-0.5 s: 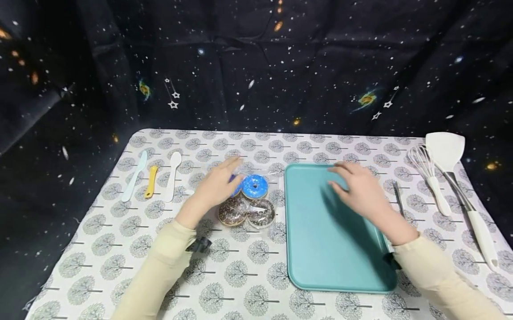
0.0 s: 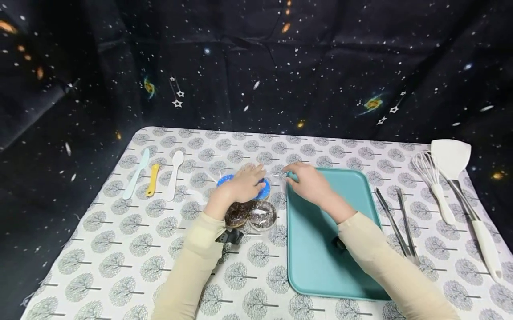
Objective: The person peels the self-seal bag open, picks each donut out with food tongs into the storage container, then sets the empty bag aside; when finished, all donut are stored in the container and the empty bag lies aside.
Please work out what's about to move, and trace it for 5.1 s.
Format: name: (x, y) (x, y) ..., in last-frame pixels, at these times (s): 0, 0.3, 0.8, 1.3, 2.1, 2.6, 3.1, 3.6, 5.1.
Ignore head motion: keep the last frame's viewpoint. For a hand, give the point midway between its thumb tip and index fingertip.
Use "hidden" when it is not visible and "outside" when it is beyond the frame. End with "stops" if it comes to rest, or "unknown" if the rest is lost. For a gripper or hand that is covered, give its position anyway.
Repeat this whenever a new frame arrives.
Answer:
left hand: (262, 176) (263, 183) (262, 192) stops
right hand: (280, 174) (273, 173) (269, 170) (269, 173) (271, 171) (283, 170) (273, 178) (272, 185) (275, 194)

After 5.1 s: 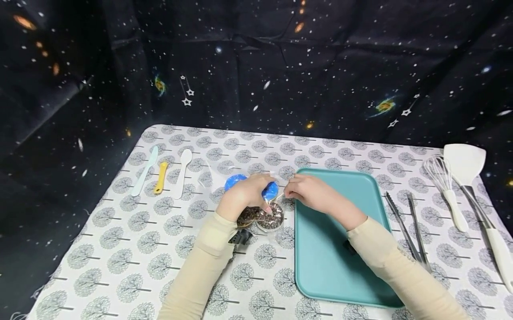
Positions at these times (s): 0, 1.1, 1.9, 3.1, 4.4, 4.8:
right hand: (284, 195) (285, 205) (284, 208) (282, 220) (297, 229) (312, 231)

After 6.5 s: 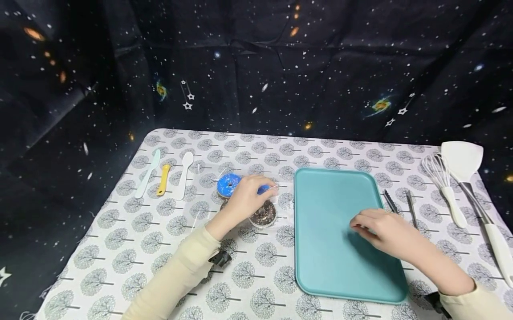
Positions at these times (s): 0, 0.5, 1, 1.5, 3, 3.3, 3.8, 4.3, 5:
metal food tongs: (405, 212) (405, 212) (409, 226) (392, 201) (288, 185) (289, 185) (287, 186) (286, 185) (315, 185)
blue frosted donut: (261, 188) (261, 188) (261, 188) (261, 188) (261, 188) (261, 188) (258, 183) (256, 182) (277, 181)
right hand: (348, 227) (397, 215) (405, 227) (393, 210) (295, 186) (295, 187) (294, 191) (296, 191) (321, 196)

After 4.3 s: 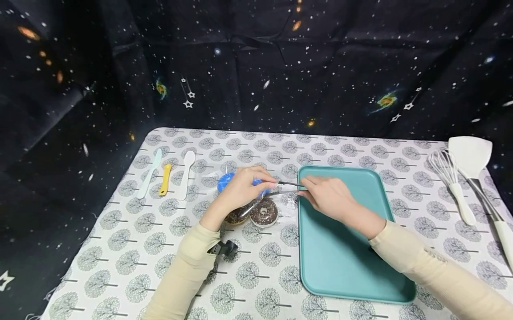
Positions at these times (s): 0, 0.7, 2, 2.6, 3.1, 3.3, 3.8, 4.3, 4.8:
metal food tongs: (291, 188) (318, 189) (359, 193) (358, 196) (319, 205) (311, 206) (313, 201) (306, 205) (302, 208)
blue frosted donut: (259, 185) (280, 182) (321, 181) stops
right hand: (300, 191) (325, 195) (363, 197) (360, 199) (326, 205) (317, 206) (320, 202) (311, 205) (309, 211)

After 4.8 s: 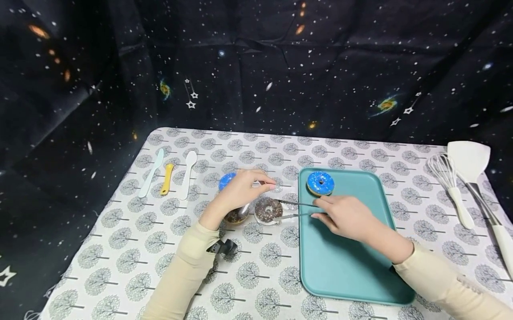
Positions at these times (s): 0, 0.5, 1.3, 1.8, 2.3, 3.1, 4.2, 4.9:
metal food tongs: (303, 209) (305, 210) (363, 200) (399, 196) (400, 204) (400, 198) (302, 198) (274, 208)
chocolate sprinkle donut with white base: (269, 210) (270, 209) (325, 188) (361, 179) (363, 185) stops
right hand: (310, 212) (315, 215) (371, 206) (405, 210) (404, 215) (407, 207) (309, 199) (280, 205)

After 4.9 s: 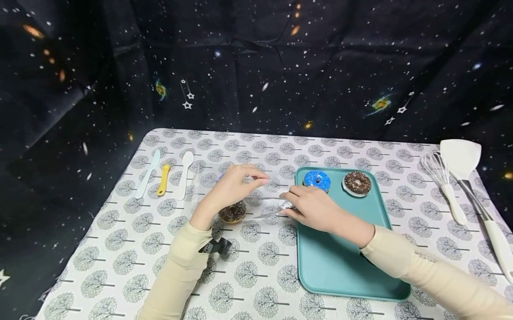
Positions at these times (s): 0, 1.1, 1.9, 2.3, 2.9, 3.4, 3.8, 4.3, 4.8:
metal food tongs: (271, 207) (265, 206) (287, 199) (324, 202) (366, 230) (376, 253) (377, 252) (375, 239) (345, 206)
chocolate sprinkle donut with tan base: (232, 211) (231, 211) (252, 199) (284, 197) (322, 220) (331, 244) stops
right hand: (277, 204) (274, 206) (298, 202) (333, 206) (377, 236) (386, 257) (387, 256) (383, 244) (351, 209)

